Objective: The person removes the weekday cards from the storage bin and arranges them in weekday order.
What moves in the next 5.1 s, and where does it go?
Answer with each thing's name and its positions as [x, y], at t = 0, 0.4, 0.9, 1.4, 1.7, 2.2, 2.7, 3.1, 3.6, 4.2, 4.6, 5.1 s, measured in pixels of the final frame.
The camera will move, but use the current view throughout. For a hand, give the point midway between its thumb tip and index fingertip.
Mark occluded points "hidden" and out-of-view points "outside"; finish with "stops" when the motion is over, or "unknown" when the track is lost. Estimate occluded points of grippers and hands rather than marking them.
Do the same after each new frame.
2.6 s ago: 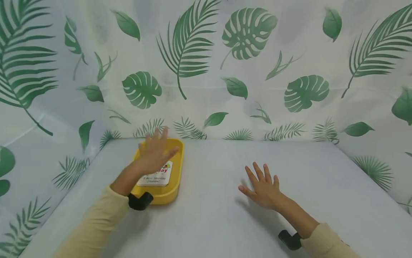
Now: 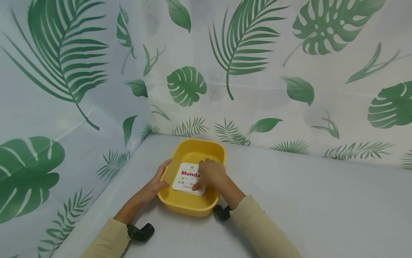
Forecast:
Monday card: [190, 178] [189, 174] [188, 167] [199, 152] [230, 152] [248, 162] [248, 174] stops
right hand: [205, 178] [199, 169] [199, 158] [218, 145] [248, 145] [265, 155] [262, 166] [262, 167] [264, 169] [264, 169] [264, 167] [232, 147]

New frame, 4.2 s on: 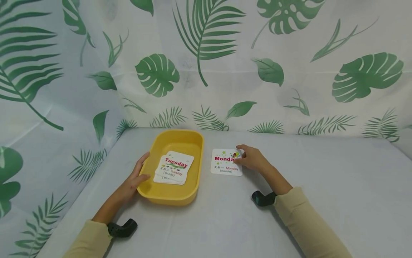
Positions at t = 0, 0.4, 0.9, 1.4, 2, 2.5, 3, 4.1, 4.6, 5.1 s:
Tuesday card: [175, 166] [175, 166] [175, 166] [175, 166] [168, 166] [166, 166] [166, 162] [167, 159] stops
right hand: [243, 154] [242, 151] [209, 136] [184, 144] [182, 161] [183, 163] [179, 158] [182, 145] [179, 150] [179, 153]

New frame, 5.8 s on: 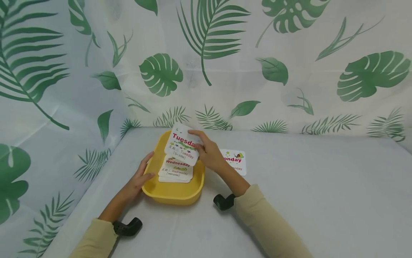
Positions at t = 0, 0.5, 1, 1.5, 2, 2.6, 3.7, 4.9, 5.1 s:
Tuesday card: [184, 144] [229, 140] [262, 144] [270, 155] [271, 159] [271, 162] [269, 166] stops
right hand: [198, 139] [246, 136] [280, 139] [285, 143] [284, 147] [283, 150] [284, 155] [190, 153] [191, 157]

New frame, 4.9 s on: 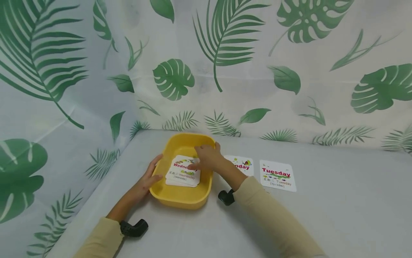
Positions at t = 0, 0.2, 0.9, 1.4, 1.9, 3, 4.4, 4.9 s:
Wednesday card: [184, 170] [184, 170] [184, 170] [185, 170] [186, 162] [209, 143] [323, 175] [323, 179]
right hand: [199, 157] [199, 161] [204, 166] [204, 165] [199, 154] [227, 136] [333, 165] [339, 171]

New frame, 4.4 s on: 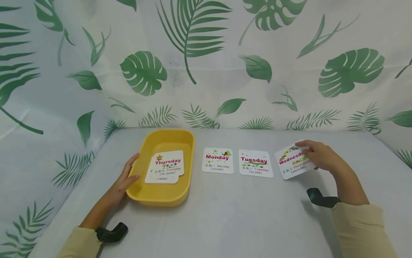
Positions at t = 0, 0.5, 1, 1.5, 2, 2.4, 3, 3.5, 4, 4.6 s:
Thursday card: [167, 164] [167, 164] [167, 164] [167, 164] [167, 164] [167, 164] [167, 164] [167, 164] [168, 164] [166, 154]
right hand: [305, 149] [310, 154] [311, 157] [311, 159] [312, 160] [312, 160] [240, 136] [177, 148] [179, 158] [174, 143]

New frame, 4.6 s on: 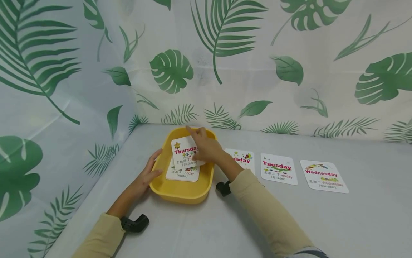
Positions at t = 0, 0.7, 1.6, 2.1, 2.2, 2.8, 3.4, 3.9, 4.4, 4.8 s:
Thursday card: [188, 153] [188, 143] [241, 171] [243, 196] [242, 196] [241, 199] [240, 200] stops
right hand: [196, 142] [198, 138] [253, 166] [252, 187] [252, 188] [251, 195] [251, 197] [250, 197] [229, 167] [201, 147]

